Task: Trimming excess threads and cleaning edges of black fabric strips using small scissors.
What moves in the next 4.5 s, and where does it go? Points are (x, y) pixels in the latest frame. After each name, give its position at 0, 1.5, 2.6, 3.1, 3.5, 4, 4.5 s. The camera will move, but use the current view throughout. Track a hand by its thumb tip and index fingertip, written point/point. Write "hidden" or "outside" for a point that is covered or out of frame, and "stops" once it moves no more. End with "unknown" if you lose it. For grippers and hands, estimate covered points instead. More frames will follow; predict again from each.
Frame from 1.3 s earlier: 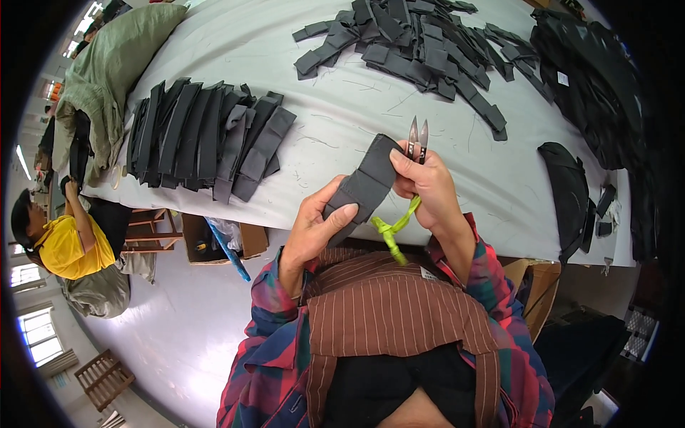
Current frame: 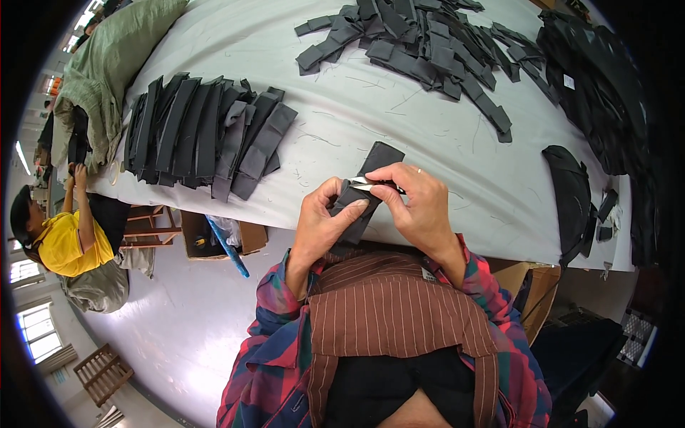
black fabric strip with loops: (361, 197) (343, 165) (342, 167) (353, 173) (355, 164) (343, 157) (345, 161)
thread snips with neon yellow cord: (375, 185) (405, 169) (386, 204) (393, 230) (393, 193) (391, 208) (414, 199)
left hand: (365, 203)/(353, 204) (344, 192)/(332, 193) (342, 194)/(353, 185) (357, 199)/(356, 174) (364, 199)/(371, 187) (360, 187)/(364, 181) (359, 190)/(361, 179)
right hand: (376, 187)/(378, 180) (390, 167)/(394, 165) (382, 203)/(364, 183) (383, 227)/(373, 223) (377, 197)/(376, 188) (389, 215)/(393, 203) (400, 208)/(400, 192)

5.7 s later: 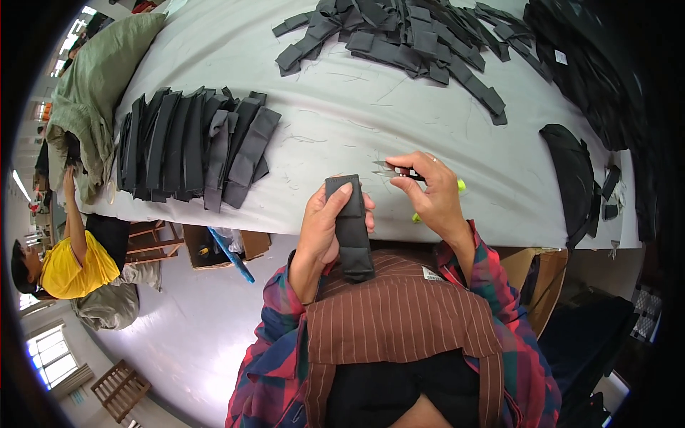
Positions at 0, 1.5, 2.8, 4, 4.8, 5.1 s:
black fabric strip with loops: (350, 227) (356, 218) (350, 225) (346, 224) (348, 184) (335, 148)
thread snips with neon yellow cord: (398, 171) (373, 161) (352, 213) (381, 232) (405, 175) (407, 172)
left hand: (345, 184)/(355, 187) (334, 176)/(346, 170) (320, 179)/(336, 174) (343, 204)/(342, 185) (350, 216)/(355, 170) (350, 180)/(335, 161)
right hand: (396, 181)/(394, 163) (362, 169)/(362, 157) (353, 221)/(353, 207) (362, 228)/(364, 226) (374, 185)/(366, 181) (375, 177)/(369, 167)

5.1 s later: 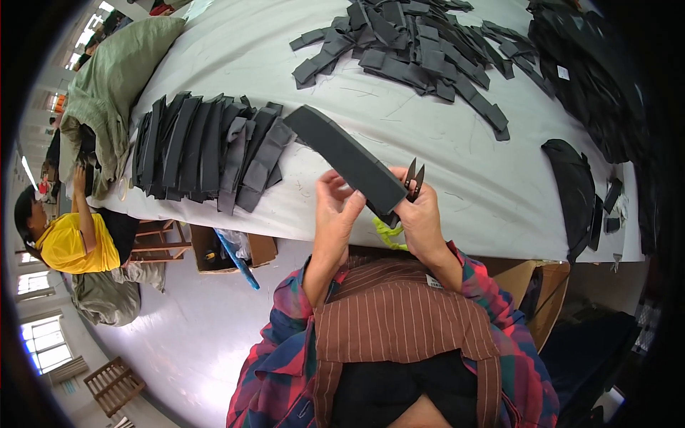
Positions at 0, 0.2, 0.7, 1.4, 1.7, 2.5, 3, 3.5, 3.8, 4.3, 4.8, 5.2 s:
black fabric strip with loops: (347, 158) (341, 166) (320, 161) (339, 159) (339, 165) (318, 172) (324, 174) (327, 177) (336, 178) (337, 183) (335, 193) (347, 221)
thread snips with neon yellow cord: (413, 183) (397, 189) (380, 197) (403, 189) (392, 209) (395, 189) (385, 188) (368, 186) (366, 186) (371, 188) (368, 201) (389, 201)
left hand: (360, 188)/(346, 171) (356, 179)/(359, 162) (336, 179)/(337, 158) (354, 189)/(349, 169) (315, 171)/(317, 157) (322, 181)/(281, 156) (339, 188)/(288, 161) (348, 197)/(301, 167) (361, 205)/(322, 174) (364, 209)/(326, 179) (361, 210)/(327, 175) (343, 208)/(327, 180)
right hand: (383, 187)/(378, 177) (374, 193)/(370, 180) (381, 205)/(379, 191) (381, 198)/(385, 200) (379, 212)/(385, 204) (386, 196)/(388, 180) (384, 194)/(389, 185) (377, 191)/(376, 179) (372, 191)/(378, 191) (376, 191)/(384, 191) (379, 202)/(375, 196) (392, 206)/(389, 193)

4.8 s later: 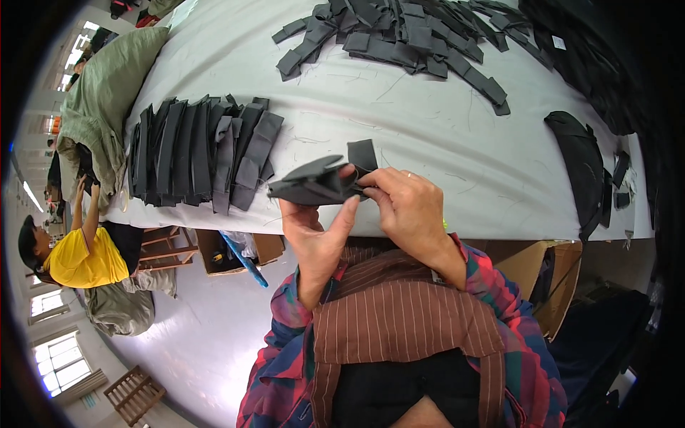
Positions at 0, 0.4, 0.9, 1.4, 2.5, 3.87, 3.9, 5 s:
black fabric strip with loops: (323, 184) (341, 212) (361, 233) (361, 242) (376, 228) (361, 214) (361, 214) (350, 203)
thread snips with neon yellow cord: (362, 189) (383, 187) (361, 206) (371, 186) (413, 177) (367, 206) (367, 206) (375, 225)
left hand: (353, 200)/(313, 166) (335, 199)/(317, 171) (354, 215)/(336, 180) (359, 225)/(351, 188) (376, 231)/(369, 203) (366, 214)/(351, 185) (366, 214)/(351, 185) (344, 204)/(338, 183)
right hand: (373, 189)/(368, 183) (387, 193)/(383, 179) (371, 207)/(369, 201) (384, 189)/(377, 175) (400, 186)/(397, 179) (378, 207)/(374, 198) (378, 207)/(375, 198) (378, 233)/(380, 220)

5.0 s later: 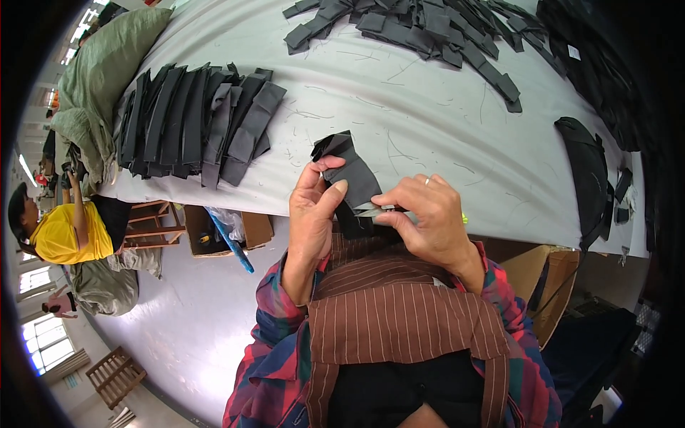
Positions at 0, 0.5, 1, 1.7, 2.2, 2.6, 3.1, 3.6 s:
black fabric strip with loops: (351, 184) (351, 188) (351, 190) (351, 191) (352, 196) (350, 196) (352, 198) (379, 183)
thread snips with neon yellow cord: (377, 210) (396, 185) (396, 183) (391, 183) (392, 186) (395, 184) (436, 169) (421, 143)
left hand: (344, 184)/(340, 161) (343, 202)/(349, 158) (341, 205)/(351, 160) (342, 206)/(350, 159) (338, 205)/(354, 164) (321, 176)/(346, 168) (344, 200)/(335, 165) (356, 210)/(375, 206)
right hand: (380, 218)/(384, 204) (392, 193)/(398, 181) (390, 190)/(395, 181) (392, 190)/(398, 182) (391, 192)/(395, 182) (381, 193)/(385, 177) (416, 175)/(424, 185) (392, 144)/(395, 146)

